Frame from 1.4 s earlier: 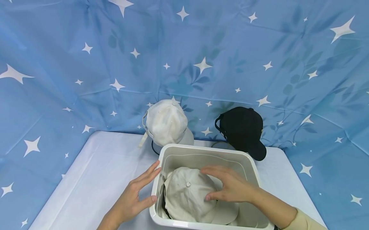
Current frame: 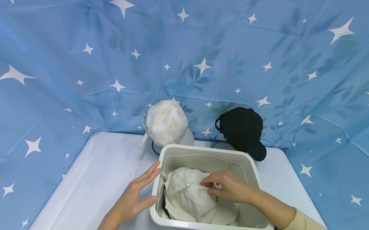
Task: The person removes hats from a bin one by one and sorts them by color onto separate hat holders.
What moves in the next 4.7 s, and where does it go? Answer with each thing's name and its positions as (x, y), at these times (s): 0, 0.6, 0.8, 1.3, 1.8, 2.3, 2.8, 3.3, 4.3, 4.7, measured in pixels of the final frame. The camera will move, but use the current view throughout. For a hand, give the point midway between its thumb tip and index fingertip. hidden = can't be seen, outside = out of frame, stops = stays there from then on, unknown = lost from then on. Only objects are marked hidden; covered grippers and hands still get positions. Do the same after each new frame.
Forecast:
white baseball cap: (197, 197) (196, 195) (196, 195) (197, 194) (199, 192) (201, 191) (203, 190) (205, 188) (207, 183) (208, 181)
right hand: (207, 190) (209, 185) (210, 183) (212, 180) (215, 178) (220, 178) (224, 176) (227, 174) (230, 166) (231, 163)

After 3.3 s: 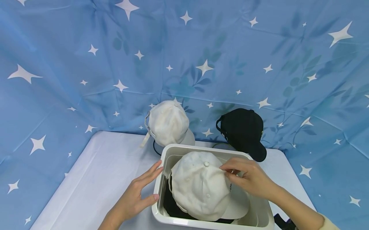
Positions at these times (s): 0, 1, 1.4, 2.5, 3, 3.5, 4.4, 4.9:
white baseball cap: (206, 187) (209, 182) (209, 180) (210, 155) (205, 141) (201, 132) (190, 115) (180, 106)
right hand: (227, 173) (231, 165) (232, 163) (234, 140) (233, 127) (227, 116) (214, 100) (204, 92)

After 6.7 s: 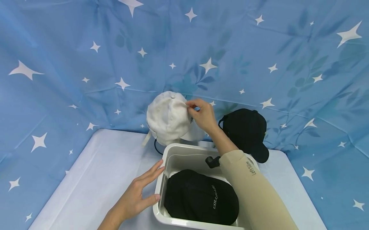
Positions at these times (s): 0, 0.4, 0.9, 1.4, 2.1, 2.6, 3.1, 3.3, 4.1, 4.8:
right hand: (190, 105) (191, 110) (192, 114) (197, 111) (206, 109) (211, 118) (217, 132) (219, 140) (220, 167) (212, 180)

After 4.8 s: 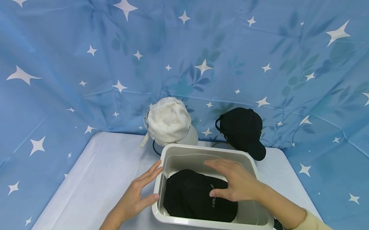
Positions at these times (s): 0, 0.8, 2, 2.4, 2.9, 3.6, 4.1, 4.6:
black baseball cap: (199, 196) (199, 196) (199, 196) (199, 196) (200, 195) (200, 193) (201, 191) (204, 189)
right hand: (210, 179) (205, 186) (204, 191) (206, 189) (207, 183) (211, 180) (218, 177) (222, 173)

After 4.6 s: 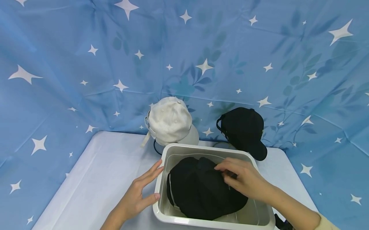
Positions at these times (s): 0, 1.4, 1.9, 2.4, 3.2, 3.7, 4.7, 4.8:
black baseball cap: (205, 188) (213, 181) (219, 177) (226, 167) (246, 146) (258, 134) (260, 121) (259, 121)
right hand: (223, 173) (234, 161) (240, 156) (250, 149) (273, 131) (289, 118) (288, 105) (287, 105)

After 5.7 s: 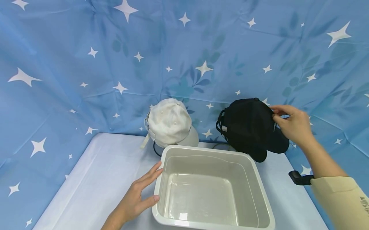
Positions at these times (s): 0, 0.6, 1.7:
black baseball cap: (252, 125) (249, 127) (245, 132)
right hand: (277, 111) (275, 114) (271, 121)

